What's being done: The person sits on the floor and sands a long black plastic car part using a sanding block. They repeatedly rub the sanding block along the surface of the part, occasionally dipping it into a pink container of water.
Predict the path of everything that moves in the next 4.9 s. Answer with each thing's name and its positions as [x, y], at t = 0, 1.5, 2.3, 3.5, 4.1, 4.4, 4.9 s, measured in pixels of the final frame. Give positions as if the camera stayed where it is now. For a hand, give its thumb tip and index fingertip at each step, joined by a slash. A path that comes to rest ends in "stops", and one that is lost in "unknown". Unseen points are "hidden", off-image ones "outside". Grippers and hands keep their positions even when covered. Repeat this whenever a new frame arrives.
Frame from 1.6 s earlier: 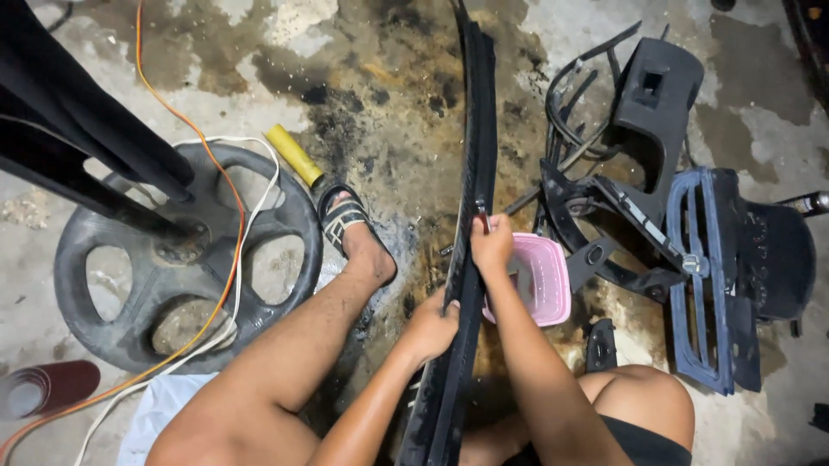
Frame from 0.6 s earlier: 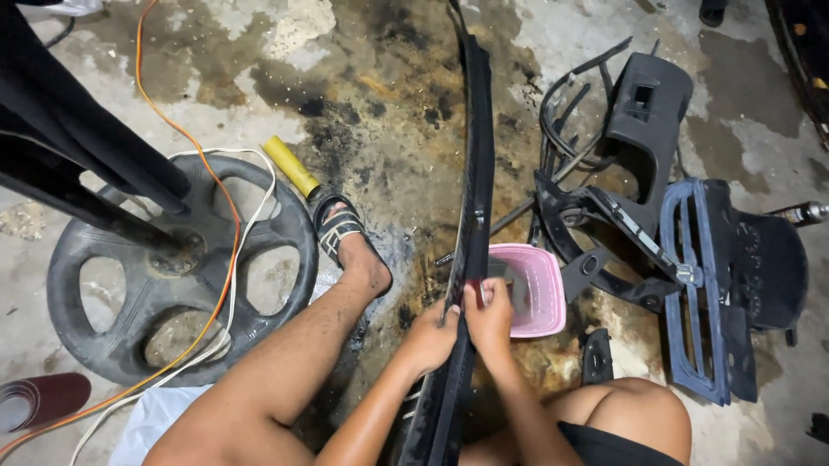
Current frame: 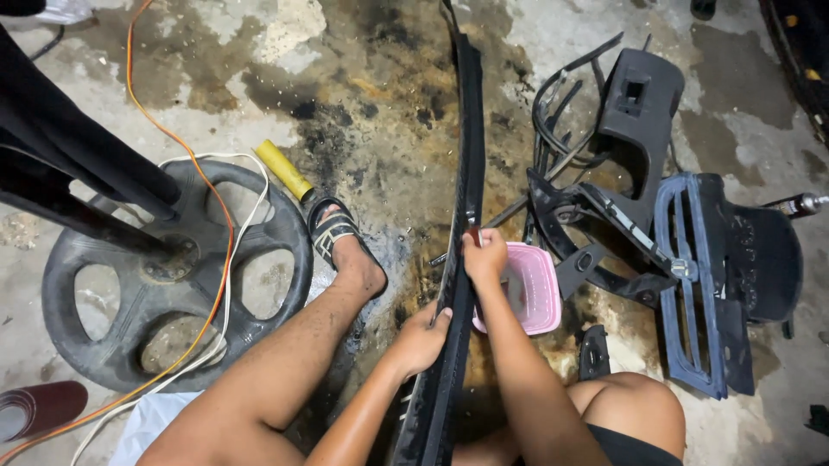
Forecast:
small red sandpaper block: [474, 236] [474, 249] [462, 356] [469, 284] [471, 231] [474, 232] [472, 258]
right hand: [464, 237]/[475, 236] [467, 246]/[481, 255] [453, 354]/[466, 369] [461, 279]/[462, 282] [464, 229]/[470, 236] [468, 231]/[474, 235] [465, 253]/[470, 261]

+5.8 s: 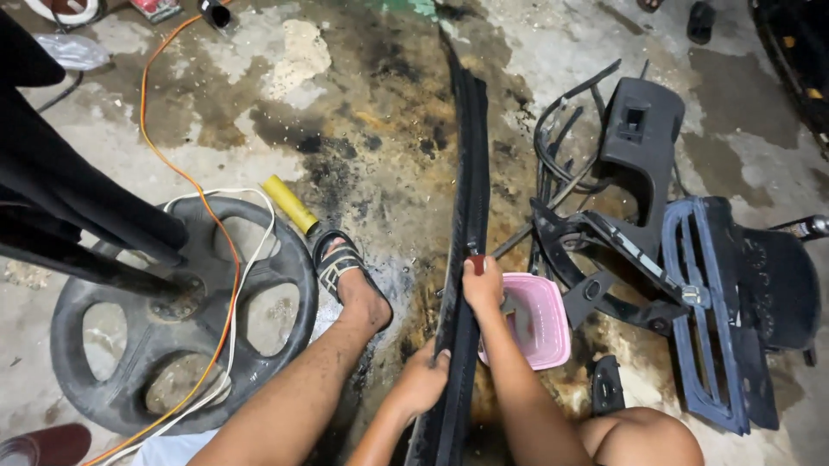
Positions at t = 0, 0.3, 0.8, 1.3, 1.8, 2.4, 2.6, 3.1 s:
small red sandpaper block: [477, 264] [474, 337] [478, 269] [487, 380] [505, 335] [468, 357] [453, 421] hidden
left hand: [446, 349]/[446, 337] [449, 350]/[458, 340] [448, 347]/[437, 336] [457, 345]/[438, 335] [452, 346]/[453, 346] [459, 347]/[462, 345] stops
right hand: [469, 262]/[476, 267] [466, 332]/[467, 330] [472, 268]/[477, 271] [489, 377]/[483, 378] [503, 344]/[501, 341] [482, 366]/[466, 365] [458, 448]/[449, 452] [482, 379]/[465, 356]

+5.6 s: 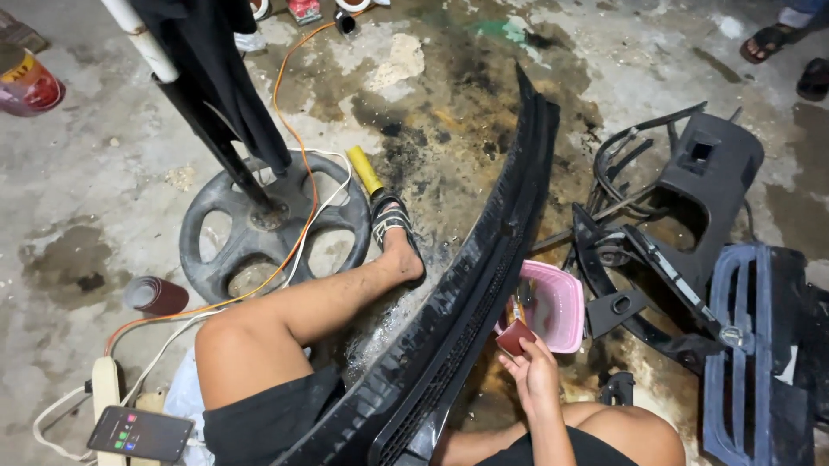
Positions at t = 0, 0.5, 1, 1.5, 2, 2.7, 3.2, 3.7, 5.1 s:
small red sandpaper block: [514, 338] [515, 338] [511, 343] [491, 348] [488, 360] [491, 382] [484, 369] [494, 358] [482, 386]
right hand: [520, 339]/[520, 326] [522, 340]/[521, 328] [519, 346]/[517, 329] [495, 356]/[503, 338] [500, 369]/[495, 346] [499, 363]/[491, 363] [494, 361]/[494, 353] [494, 359]/[509, 369] [480, 377]/[480, 369]

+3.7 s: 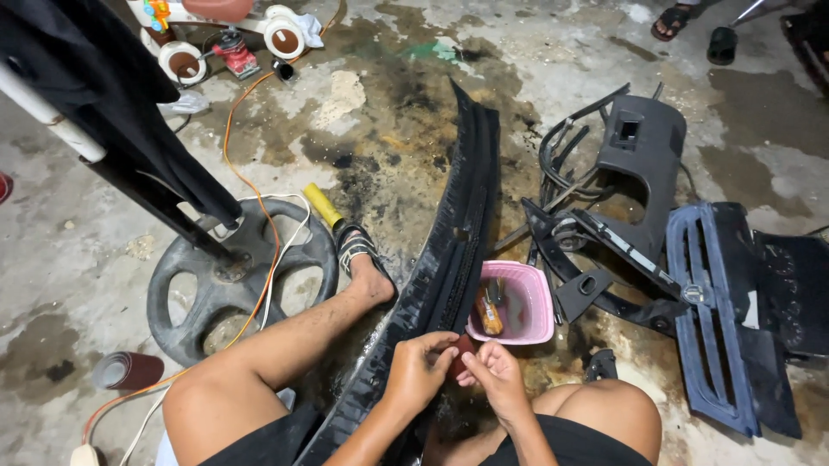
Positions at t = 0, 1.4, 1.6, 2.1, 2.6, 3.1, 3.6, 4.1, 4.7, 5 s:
long black plastic car cowl panel: [443, 295] [443, 295] [443, 295] [443, 295] [441, 295] [431, 278] [431, 278] [431, 278] [431, 278] [433, 285]
small red sandpaper block: [461, 355] [454, 384] [444, 375] [456, 372] [457, 367] [445, 309] [457, 311] [449, 322] stops
left hand: [454, 352]/[459, 337] [454, 369]/[457, 370] [443, 367]/[442, 367] [413, 317]/[416, 312] [410, 298]/[411, 300] [425, 309]/[430, 314] [434, 322]/[441, 315] [438, 329]/[437, 332] [429, 314]/[436, 312] [399, 279]/[395, 269]
right hand: [464, 357]/[480, 363] [453, 377]/[451, 369] [439, 388]/[442, 370] [446, 377]/[454, 366] [447, 367]/[455, 358] [430, 317]/[447, 311] [442, 309]/[450, 307] [460, 305]/[450, 322] [442, 319]/[440, 307] [445, 325]/[443, 330]

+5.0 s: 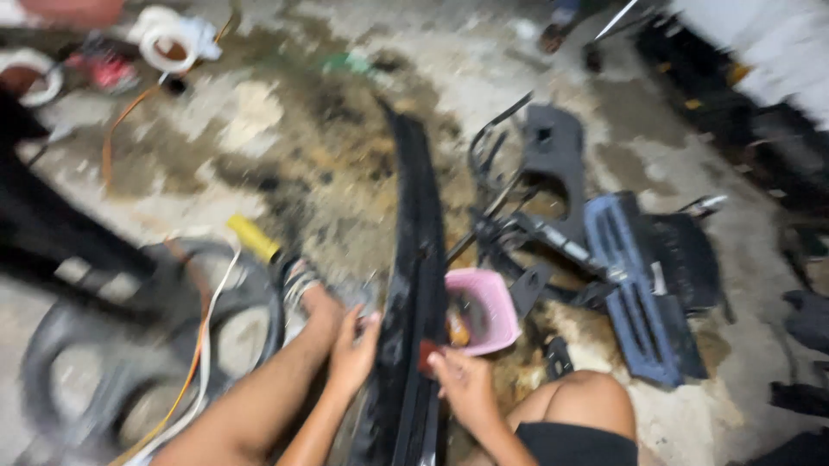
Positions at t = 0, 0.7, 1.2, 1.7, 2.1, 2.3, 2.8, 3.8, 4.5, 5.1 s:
long black plastic car cowl panel: [408, 317] [411, 335] stops
small red sandpaper block: [430, 356] [390, 396] outside outside outside outside outside hidden hidden [425, 424]
left hand: [374, 319]/[364, 307] [382, 330]/[387, 325] [388, 337]/[383, 329] stops
right hand: [434, 360]/[430, 365] [398, 412]/[390, 397] outside outside outside outside outside outside outside [429, 420]/[418, 412]

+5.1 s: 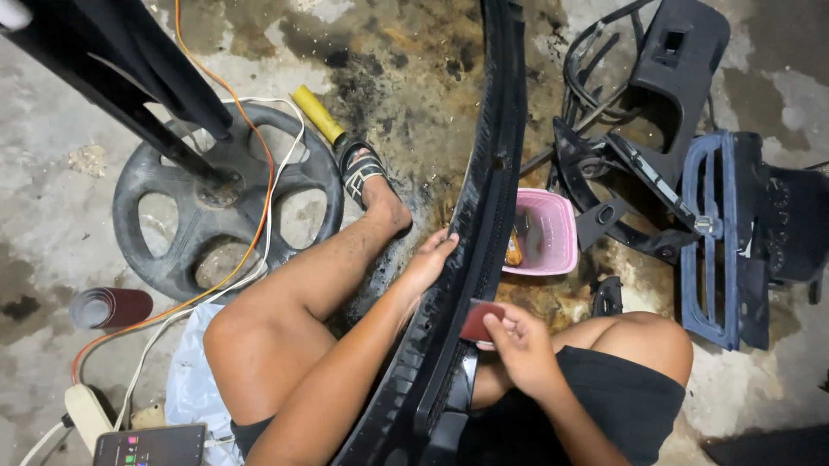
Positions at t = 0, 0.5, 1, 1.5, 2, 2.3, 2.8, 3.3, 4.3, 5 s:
long black plastic car cowl panel: [479, 241] [479, 238] [480, 238] [481, 239] [486, 231] [487, 223] [492, 230] [481, 240] [476, 242] [485, 242]
small red sandpaper block: [481, 320] [469, 330] [477, 319] [474, 327] [497, 269] [485, 265] [479, 276] [467, 279] [422, 355] [452, 301]
left hand: [456, 233]/[450, 227] [457, 233]/[450, 228] [458, 231]/[450, 227] [459, 232]/[452, 225] [490, 253]/[487, 251] [480, 249]/[478, 253] [472, 235]/[474, 234] [455, 221]/[461, 212] [452, 230]/[451, 235] [407, 214]/[409, 207]
right hand: [486, 317]/[475, 308] [475, 327]/[461, 316] [486, 317]/[484, 303] [473, 329]/[471, 310] [493, 268]/[500, 253] [491, 258]/[481, 254] [478, 280]/[476, 270] [466, 285]/[464, 278] [434, 378]/[422, 354] [460, 322]/[454, 301]

